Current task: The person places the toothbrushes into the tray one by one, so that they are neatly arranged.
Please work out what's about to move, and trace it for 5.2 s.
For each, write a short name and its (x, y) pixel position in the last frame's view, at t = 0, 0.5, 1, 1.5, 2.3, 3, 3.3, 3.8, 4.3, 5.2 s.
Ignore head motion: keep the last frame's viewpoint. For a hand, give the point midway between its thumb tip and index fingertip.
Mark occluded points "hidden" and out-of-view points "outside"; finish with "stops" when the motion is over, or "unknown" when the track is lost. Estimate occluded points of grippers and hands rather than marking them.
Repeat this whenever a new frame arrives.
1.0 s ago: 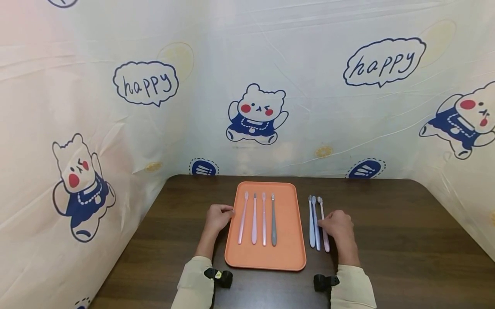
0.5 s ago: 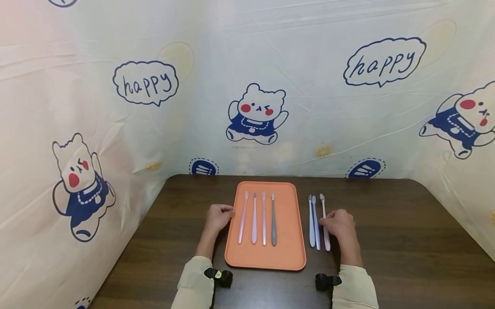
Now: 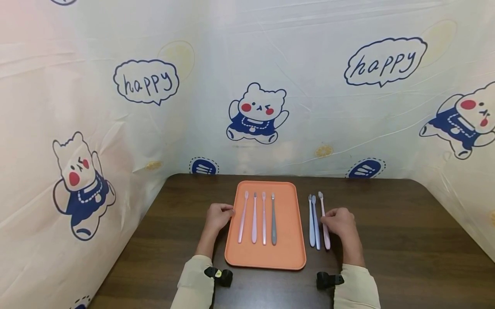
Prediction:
pink toothbrush with thick handle: (324, 221) (323, 218) (320, 218) (318, 217) (310, 213) (306, 211) (305, 211) (301, 212) (297, 212) (292, 213)
right hand: (318, 221) (318, 219) (315, 218) (311, 215) (304, 213) (300, 210) (298, 210) (295, 211) (291, 211) (286, 211)

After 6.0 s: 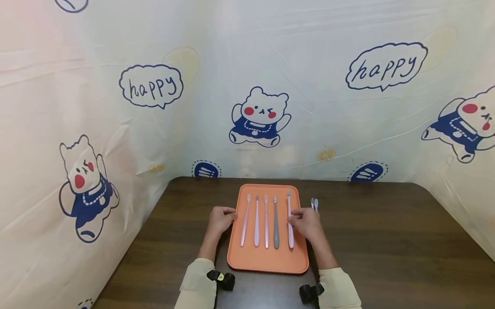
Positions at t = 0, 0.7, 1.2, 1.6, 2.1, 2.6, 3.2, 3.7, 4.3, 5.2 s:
right hand: (283, 217) (277, 222) (277, 222) (278, 222) (278, 222) (280, 219) (282, 217) (292, 214) (307, 218) (314, 224)

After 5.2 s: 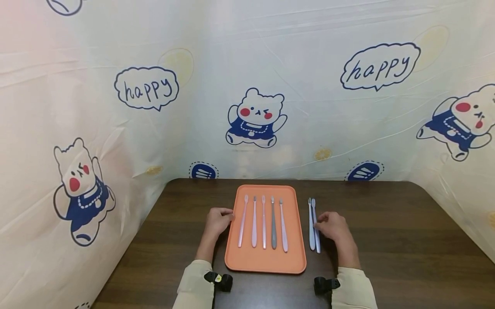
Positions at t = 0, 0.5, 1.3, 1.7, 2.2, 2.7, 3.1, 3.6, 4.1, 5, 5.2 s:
slim blue toothbrush: (316, 226) (316, 226) (317, 226) (318, 226) (319, 224) (316, 220) (313, 218) (309, 216) (303, 215) (297, 216) (297, 217)
right hand: (311, 224) (310, 226) (310, 230) (310, 231) (311, 229) (310, 223) (307, 220) (302, 217) (296, 216) (291, 218) (290, 218)

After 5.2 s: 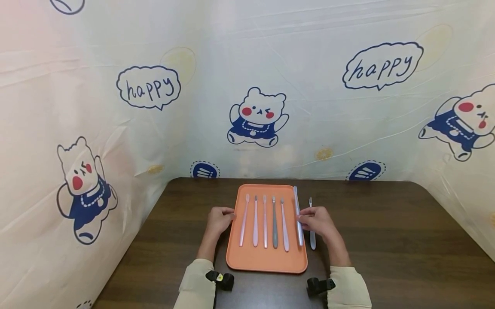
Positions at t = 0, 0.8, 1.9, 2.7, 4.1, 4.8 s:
slim blue toothbrush: (298, 216) (295, 220) (294, 225) stops
right hand: (291, 218) (288, 219) (287, 222) (284, 226) (295, 218) (305, 219)

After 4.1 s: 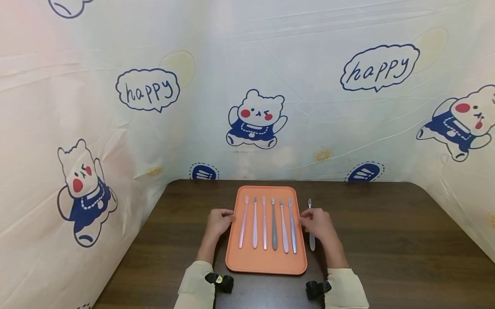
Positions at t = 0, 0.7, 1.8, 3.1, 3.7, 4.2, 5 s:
light blue toothbrush with thick handle: (311, 225) (311, 225) (312, 225) (311, 224) (312, 222) (311, 219) (309, 215)
right hand: (294, 219) (304, 220) (305, 228) (305, 226) (305, 223) (304, 219) (301, 216)

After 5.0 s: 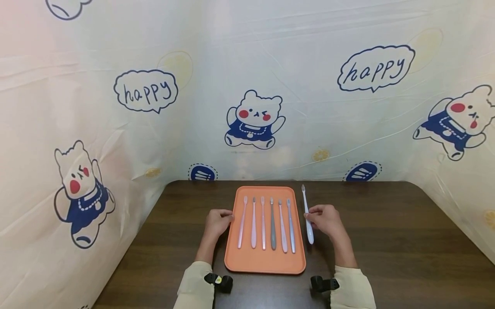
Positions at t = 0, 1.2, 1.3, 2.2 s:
light blue toothbrush with thick handle: (307, 215) (299, 217) (299, 218) (298, 223)
right hand: (300, 216) (292, 217) (292, 218) (290, 223)

